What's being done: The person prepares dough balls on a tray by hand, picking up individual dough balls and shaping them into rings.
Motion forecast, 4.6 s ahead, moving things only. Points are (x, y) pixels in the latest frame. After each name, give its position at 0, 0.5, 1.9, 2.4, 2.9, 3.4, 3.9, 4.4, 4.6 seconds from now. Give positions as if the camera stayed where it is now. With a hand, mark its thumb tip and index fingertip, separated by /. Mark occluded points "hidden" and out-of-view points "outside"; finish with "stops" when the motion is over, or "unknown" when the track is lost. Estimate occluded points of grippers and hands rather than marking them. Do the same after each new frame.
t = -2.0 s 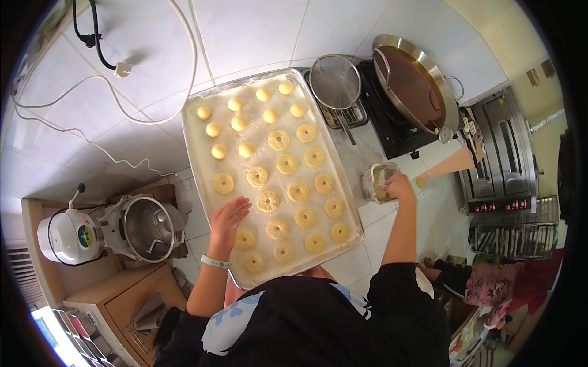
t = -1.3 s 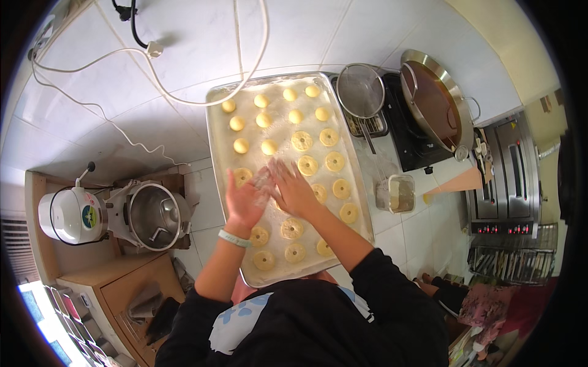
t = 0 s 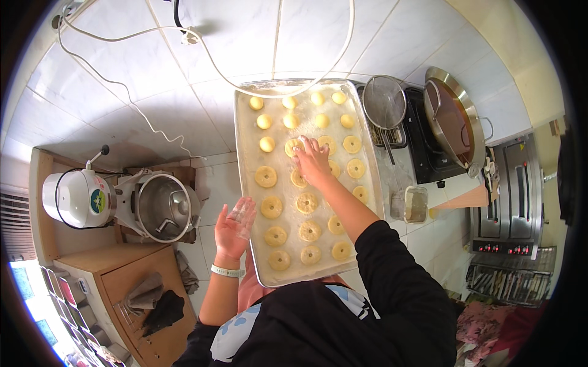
pale yellow dough piece: (294, 147) (290, 193) (304, 223) (304, 225) (304, 228) (306, 229) (307, 222) (308, 171) (298, 153)
left hand: (225, 206)/(244, 199) (271, 202)/(279, 201) (296, 208)/(299, 202) (296, 204)/(302, 204) (298, 204)/(303, 207) (303, 205)/(307, 207) (299, 199)/(302, 204) (269, 185)/(272, 182) (251, 196)/(257, 194)
right hand: (296, 159)/(295, 149) (278, 204)/(285, 194) (311, 215)/(309, 202) (311, 214)/(309, 200) (312, 216)/(310, 204) (312, 218)/(310, 202) (309, 210)/(307, 195) (304, 170)/(302, 165) (297, 154)/(295, 148)

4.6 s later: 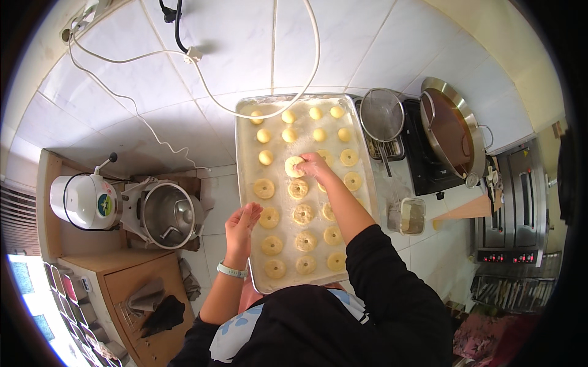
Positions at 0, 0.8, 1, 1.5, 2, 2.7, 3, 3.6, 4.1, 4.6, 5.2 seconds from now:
pale yellow dough ring: (298, 189) (300, 189) (304, 192) (324, 211) (310, 231) (313, 239) (313, 238) (298, 190) (298, 188) (298, 188) hidden
left hand: (249, 206)/(255, 205) (290, 189)/(287, 179) (294, 188)/(292, 179) (308, 206)/(309, 196) (303, 211)/(307, 211) (307, 215)/(310, 215) (308, 214)/(310, 215) (253, 217)/(256, 214) (225, 220)/(231, 219) (260, 206)/(278, 209) (198, 215)/(223, 205)
right hand: (295, 167)/(294, 161) (409, 207)/(412, 202) (389, 209)/(390, 206) (326, 204)/(326, 192) (318, 222)/(315, 208) (318, 224)/(317, 210) (315, 222)/(313, 208) (298, 189)/(297, 180) (408, 211)/(407, 207) (381, 209)/(385, 200) (255, 176)/(259, 152)

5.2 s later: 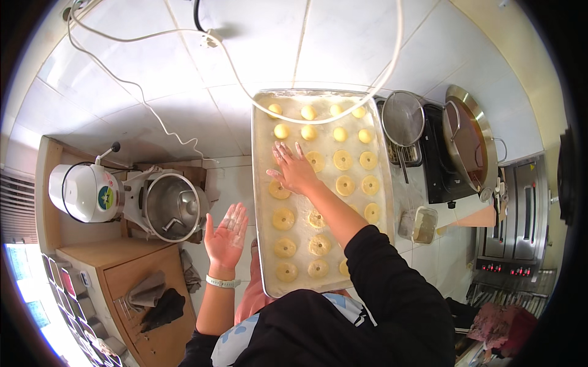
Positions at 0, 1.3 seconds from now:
left hand: (208, 214)/(236, 204) (237, 219)/(253, 214)
right hand: (270, 173)/(275, 148) (279, 174)/(284, 164)

